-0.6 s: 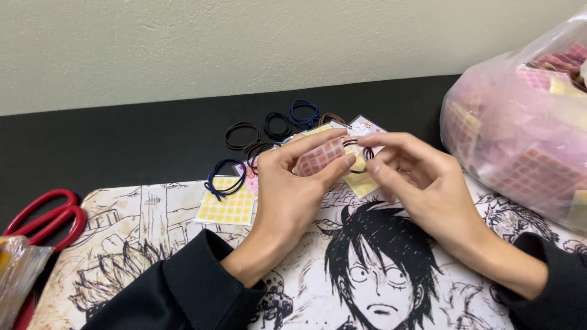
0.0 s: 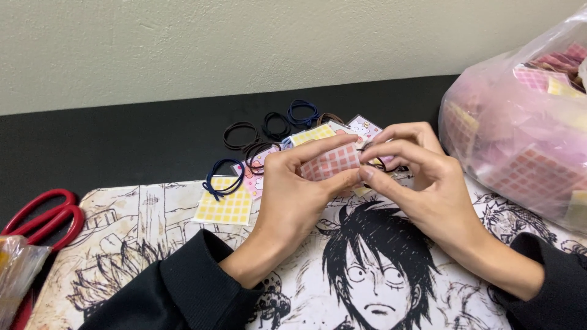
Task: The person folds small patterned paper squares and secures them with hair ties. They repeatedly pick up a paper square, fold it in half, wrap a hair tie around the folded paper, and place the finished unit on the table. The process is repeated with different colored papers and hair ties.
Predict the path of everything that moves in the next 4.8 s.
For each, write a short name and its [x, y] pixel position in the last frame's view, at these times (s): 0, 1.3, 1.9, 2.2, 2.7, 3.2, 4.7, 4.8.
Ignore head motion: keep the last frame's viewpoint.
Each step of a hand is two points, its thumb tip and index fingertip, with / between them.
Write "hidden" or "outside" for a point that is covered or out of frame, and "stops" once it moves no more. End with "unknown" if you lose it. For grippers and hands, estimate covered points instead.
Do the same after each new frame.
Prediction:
pink checkered paper packet: [331, 163] [361, 153] [363, 153] [367, 148] [370, 148] [372, 151] [334, 134] [338, 127]
left hand: [367, 175]/[359, 138] [359, 163]/[355, 146] [357, 165]/[355, 146] [365, 170]/[365, 146] [363, 163]/[368, 146] [362, 154]/[369, 142] [327, 135]/[337, 138] [333, 138]/[340, 134]
right hand: [364, 174]/[361, 157] [366, 172]/[347, 154] [363, 173]/[345, 162] [370, 166]/[347, 157] [371, 176]/[349, 155] [364, 186]/[349, 158] [415, 137]/[402, 108] [397, 151]/[389, 112]

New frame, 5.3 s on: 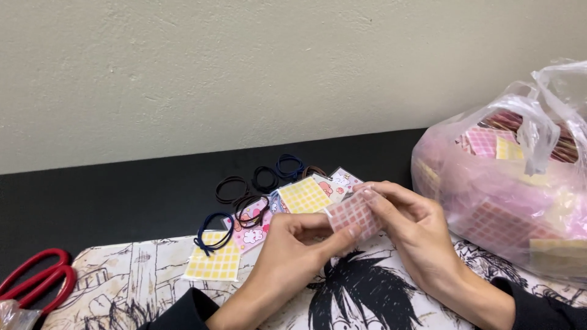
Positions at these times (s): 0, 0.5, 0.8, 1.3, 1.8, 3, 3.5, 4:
pink checkered paper packet: [353, 216] [354, 220] [355, 222] [355, 222] [341, 208] hidden hidden hidden
yellow checkered paper packet: [304, 196] [304, 196] [304, 196] [304, 196] [304, 196] [304, 196] [314, 185] [323, 202]
left hand: [359, 226]/[364, 231] [355, 226]/[361, 226] [357, 226]/[364, 229] [358, 225]/[365, 231] [335, 208]/[339, 193] [539, 131]/[577, 34] [337, 223]/[343, 210] [300, 222]/[318, 202]
right hand: [372, 200]/[361, 189] [379, 193]/[352, 198] [362, 207]/[347, 208] [360, 209]/[347, 206] [366, 205]/[359, 200] [523, 139]/[510, 158] [445, 200]/[448, 207] [360, 207]/[360, 201]

